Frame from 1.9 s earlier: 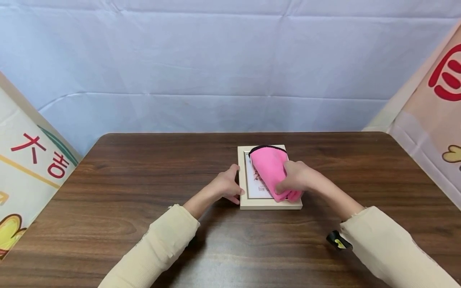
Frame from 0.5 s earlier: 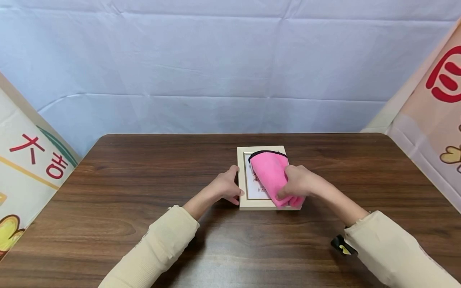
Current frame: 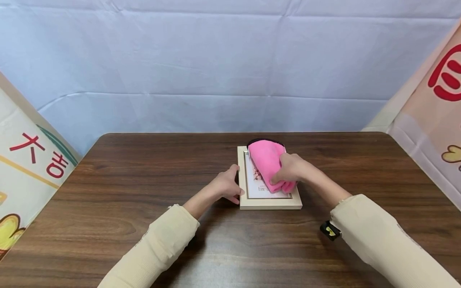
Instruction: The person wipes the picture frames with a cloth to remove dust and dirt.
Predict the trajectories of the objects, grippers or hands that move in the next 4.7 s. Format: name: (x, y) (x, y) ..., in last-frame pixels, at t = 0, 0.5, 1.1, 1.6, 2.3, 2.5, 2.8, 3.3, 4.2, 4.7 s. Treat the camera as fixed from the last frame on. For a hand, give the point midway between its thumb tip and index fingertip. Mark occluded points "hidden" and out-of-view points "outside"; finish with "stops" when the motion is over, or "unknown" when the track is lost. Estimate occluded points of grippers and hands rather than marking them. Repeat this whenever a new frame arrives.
pink cloth with black trim: (269, 164) (264, 164) (262, 173) (265, 185) (265, 179) (266, 179) (273, 181) (275, 181) (274, 159) (274, 167)
right hand: (280, 178) (273, 179) (273, 191) (276, 204) (275, 197) (277, 196) (287, 195) (292, 196) (285, 172) (289, 180)

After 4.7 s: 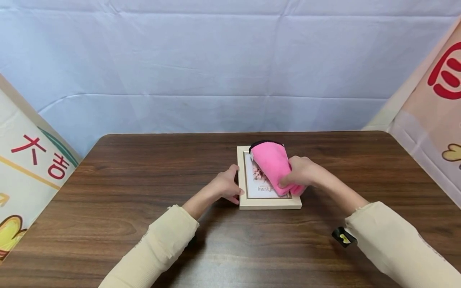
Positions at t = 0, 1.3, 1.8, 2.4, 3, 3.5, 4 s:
pink cloth with black trim: (274, 167) (256, 162) (237, 162) (214, 174) (211, 180) stops
left hand: (247, 181) (221, 166) (208, 166) (193, 168) (191, 166) (191, 165) (197, 165)
right hand: (289, 180) (266, 178) (248, 177) (224, 188) (221, 187) (232, 174) (258, 166)

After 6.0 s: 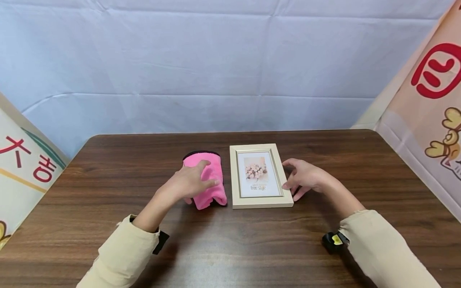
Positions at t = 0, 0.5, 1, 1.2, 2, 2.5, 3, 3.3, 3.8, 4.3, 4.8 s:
pink cloth with black trim: (205, 179) (205, 179) (207, 178) (208, 178) (209, 177) (208, 177) (207, 177) (208, 173) (221, 175) (223, 176) (222, 168)
left hand: (219, 172) (225, 175) (229, 180) (229, 182) (227, 191) (226, 194) (222, 188) (222, 184) (236, 187) (238, 189) (237, 179)

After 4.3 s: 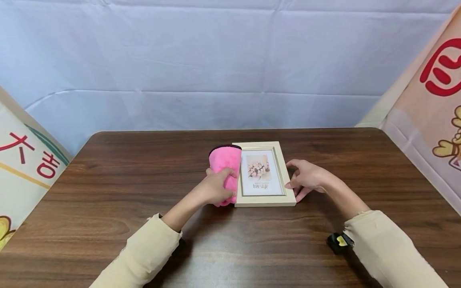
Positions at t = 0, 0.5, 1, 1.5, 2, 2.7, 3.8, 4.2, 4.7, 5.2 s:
pink cloth with black trim: (225, 174) (224, 166) (225, 157) (225, 158) (226, 171) (225, 173) (224, 157) (225, 167) (226, 179) (238, 175)
left hand: (241, 187) (239, 177) (239, 166) (239, 168) (239, 183) (240, 186) (239, 167) (240, 178) (242, 191) (256, 191)

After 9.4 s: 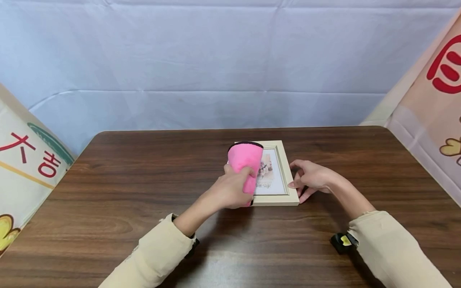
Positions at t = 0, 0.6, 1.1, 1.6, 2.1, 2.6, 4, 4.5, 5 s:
pink cloth with black trim: (243, 172) (232, 176) (230, 169) (229, 159) (228, 154) (229, 164) (229, 165) (227, 154) (227, 157)
left hand: (257, 187) (245, 192) (243, 180) (241, 168) (241, 165) (241, 174) (242, 177) (240, 164) (240, 167)

